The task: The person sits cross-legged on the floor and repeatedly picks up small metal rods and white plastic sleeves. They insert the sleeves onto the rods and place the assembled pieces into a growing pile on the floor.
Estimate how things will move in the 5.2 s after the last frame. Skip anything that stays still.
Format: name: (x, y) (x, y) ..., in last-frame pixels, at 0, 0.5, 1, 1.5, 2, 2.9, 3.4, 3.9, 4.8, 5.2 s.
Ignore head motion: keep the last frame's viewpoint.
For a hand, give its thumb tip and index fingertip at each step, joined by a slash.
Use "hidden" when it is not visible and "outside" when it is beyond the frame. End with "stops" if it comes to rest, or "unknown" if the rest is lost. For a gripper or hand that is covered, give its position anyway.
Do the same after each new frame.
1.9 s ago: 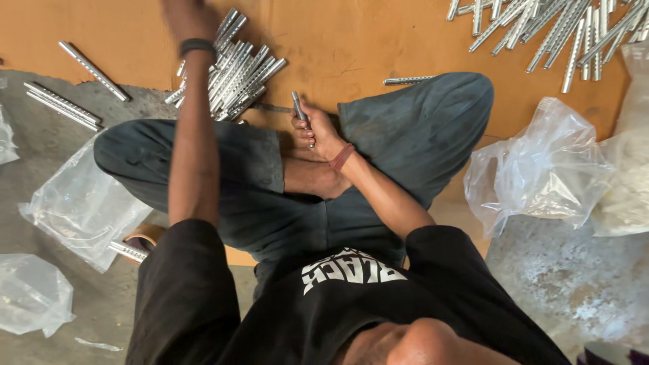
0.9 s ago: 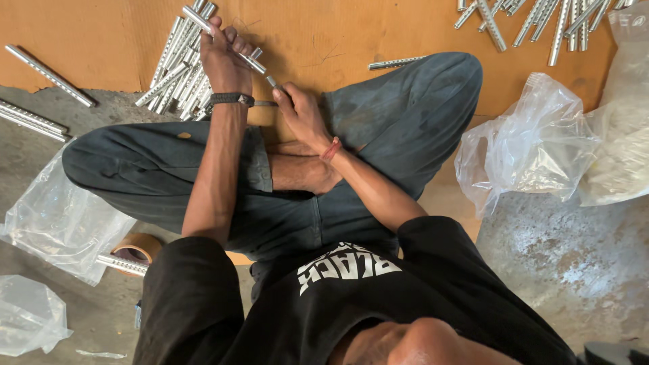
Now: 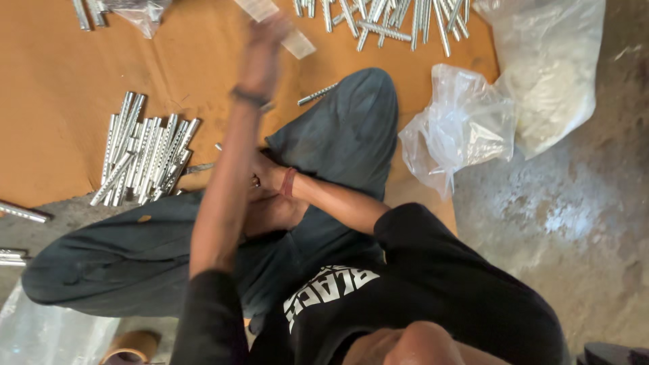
short metal hand tool: (232, 160) (233, 161) (237, 154) (233, 159) (223, 151) (236, 163) (221, 146) (235, 160) (237, 155) (238, 154)
perforated silver rod: hidden hidden hidden hidden (163, 114) (212, 82) hidden hidden hidden hidden
left hand: (278, 25)/(284, 15) (102, 121)/(92, 111) (113, 120)/(97, 123) (120, 119)/(111, 124) (144, 105)/(157, 105) (218, 72)/(213, 75) (325, 208)/(457, 108) (383, 307)/(428, 277) (323, 297)/(418, 251) (81, 105)/(16, 67)
right hand: (222, 152)/(229, 167) (225, 145)/(228, 162) (230, 138)/(231, 155) (225, 144)/(227, 161) (218, 152)/(225, 160) (228, 148)/(229, 165) (223, 146)/(226, 166) (225, 142)/(225, 161) (232, 142)/(233, 159) (231, 137)/(232, 155)

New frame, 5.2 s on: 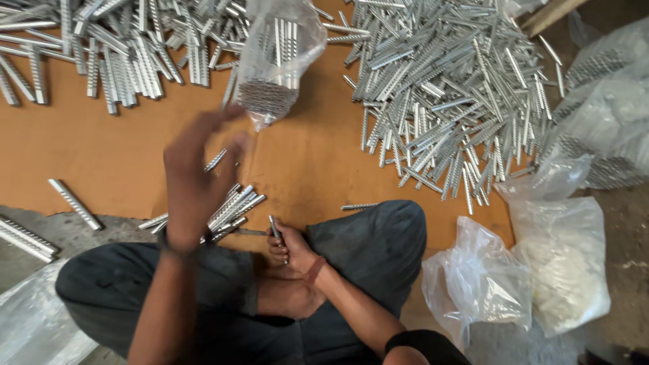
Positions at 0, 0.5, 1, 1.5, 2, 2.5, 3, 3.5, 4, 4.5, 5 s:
short metal hand tool: (277, 236) (277, 234) (279, 211) (287, 217) (286, 222) (299, 215) (292, 238) (288, 231) (280, 218) (303, 203) (291, 230)
perforated silver rod: (207, 169) (228, 173) (250, 178) (261, 185) (247, 159) (259, 190) (242, 171) hidden hidden hidden hidden
perforated silver rod: hidden hidden hidden hidden hidden hidden hidden hidden (233, 161) (263, 186) (261, 191)
left hand: (236, 157)/(219, 125) (207, 169)/(202, 164) (247, 174)/(254, 171) (252, 175)/(265, 183) (247, 162)/(251, 160) (276, 204)/(277, 195) (263, 189)/(261, 183) (271, 151)/(272, 124) (229, 152)/(230, 154) (284, 180)/(276, 189) (277, 201)/(268, 202)
right hand: (278, 220)/(272, 235) (277, 221)/(271, 233) (276, 215)/(275, 218) (279, 216)/(284, 216) (287, 220)/(286, 233) (294, 215)/(299, 218) (293, 225)/(290, 238) (288, 218)/(284, 229) (281, 218)/(278, 228) (301, 203)/(301, 202) (291, 218)/(284, 231)

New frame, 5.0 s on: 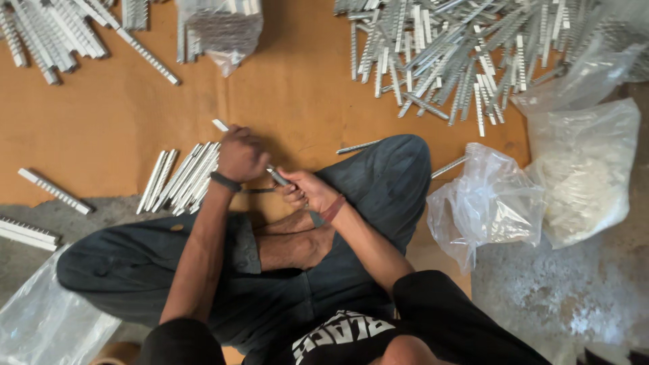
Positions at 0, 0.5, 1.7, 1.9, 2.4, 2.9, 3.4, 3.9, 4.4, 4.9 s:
short metal hand tool: (283, 182) (299, 189) (280, 183) (265, 180) (269, 187) (268, 196) (273, 188) (271, 168) (269, 169) (259, 170)
perforated silver rod: hidden hidden (203, 166) (200, 162) (227, 167) (202, 136) hidden hidden hidden hidden
left hand: (262, 154)/(253, 157) (363, 85)/(375, 55) (218, 168)/(190, 173) (211, 164)/(212, 167) (201, 151)/(217, 157) (204, 122)/(214, 135) (234, 126)/(223, 125) (233, 173)/(240, 147) (267, 181)/(256, 166) (228, 145)/(220, 138)
right hand: (280, 170)/(275, 185) (288, 166)/(287, 173) (277, 169)/(273, 183) (267, 178)/(266, 187) (262, 188)/(269, 188) (269, 183)/(264, 198) (272, 174)/(269, 187) (272, 167)/(269, 178) (268, 176)/(274, 175) (256, 175)/(264, 178)

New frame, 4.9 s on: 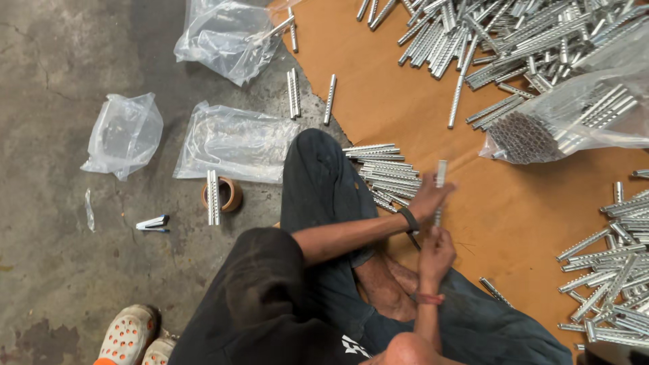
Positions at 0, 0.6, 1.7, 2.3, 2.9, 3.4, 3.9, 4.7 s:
short metal hand tool: (437, 225) hidden (443, 234) (431, 237) (417, 245) (421, 249) (428, 247) (420, 242)
perforated silver rod: (439, 191) (608, 248) hidden hidden hidden hidden hidden hidden
perforated silver rod: hidden hidden (434, 178) (436, 200) (453, 193) hidden hidden hidden
left hand: (451, 193)/(446, 183) (614, 249)/(623, 245) (438, 203)/(451, 188) (431, 224)/(430, 218) (449, 220)/(452, 214) (533, 199)/(551, 197) (432, 197)/(440, 196) (430, 233)/(457, 221)
right hand: (433, 226)/(429, 232) (418, 233)/(408, 240) (445, 234)/(432, 236) (432, 235)/(422, 240) (425, 239)/(413, 243) (433, 239)/(421, 242) (440, 237)/(425, 240) (429, 238)/(424, 240)

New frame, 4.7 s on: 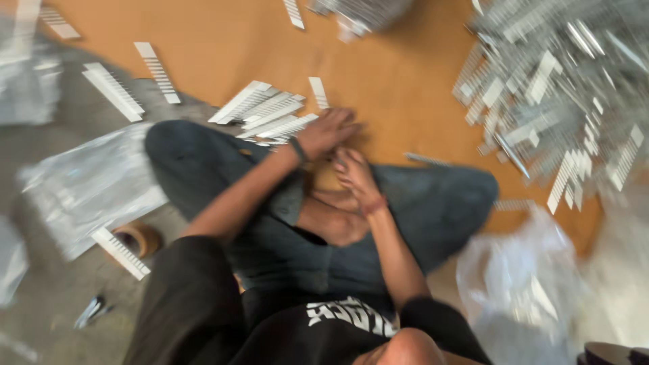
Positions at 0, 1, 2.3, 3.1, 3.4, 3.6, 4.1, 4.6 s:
short metal hand tool: (336, 161) (329, 168) (336, 146) (327, 166) (329, 166) (330, 166) (332, 167) (338, 154)
perforated silver rod: hidden hidden (306, 110) (346, 83) hidden hidden hidden hidden
perforated silver rod: hidden hidden hidden hidden hidden hidden (301, 75) (342, 140)
right hand: (340, 153)/(338, 157) (332, 154)/(325, 166) (337, 146)/(329, 156) (331, 152)/(322, 165) (333, 151)/(325, 164) (334, 150)/(325, 162) (336, 149)/(326, 162) (345, 143)/(340, 151)

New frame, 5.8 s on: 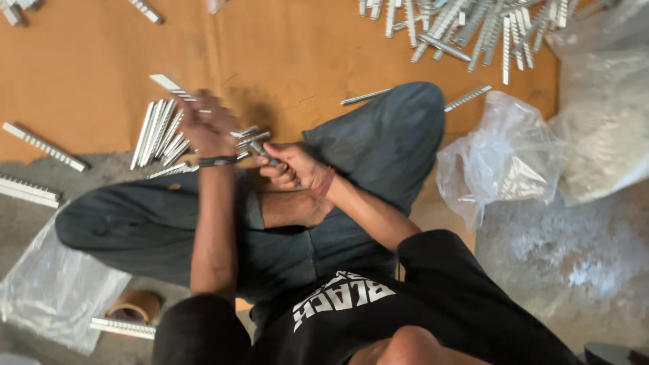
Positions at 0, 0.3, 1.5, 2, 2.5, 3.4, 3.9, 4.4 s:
short metal hand tool: (270, 159) (280, 164) (270, 127) (273, 160) (289, 141) (271, 141) (276, 157) (276, 156)
perforated silver rod: (193, 101) (289, 22) hidden hidden hidden hidden hidden hidden
perforated silver rod: hidden hidden (223, 105) (181, 84) hidden hidden hidden hidden
perforated silver rod: hidden hidden hidden hidden hidden (228, 106) (200, 90) hidden
left hand: (178, 100)/(202, 107) (283, 22)/(293, 19) (252, 127)/(253, 115) (221, 108)/(221, 104) (307, 46)/(309, 30) (198, 83)/(208, 81) (168, 66)/(190, 74) (325, 19)/outside
right hand: (270, 145)/(272, 162) (267, 140)/(274, 149) (264, 130)/(271, 138) (270, 146)/(267, 162) (290, 120)/(283, 133) (266, 143)/(275, 150) (275, 140)/(274, 157) (272, 132)/(274, 147)

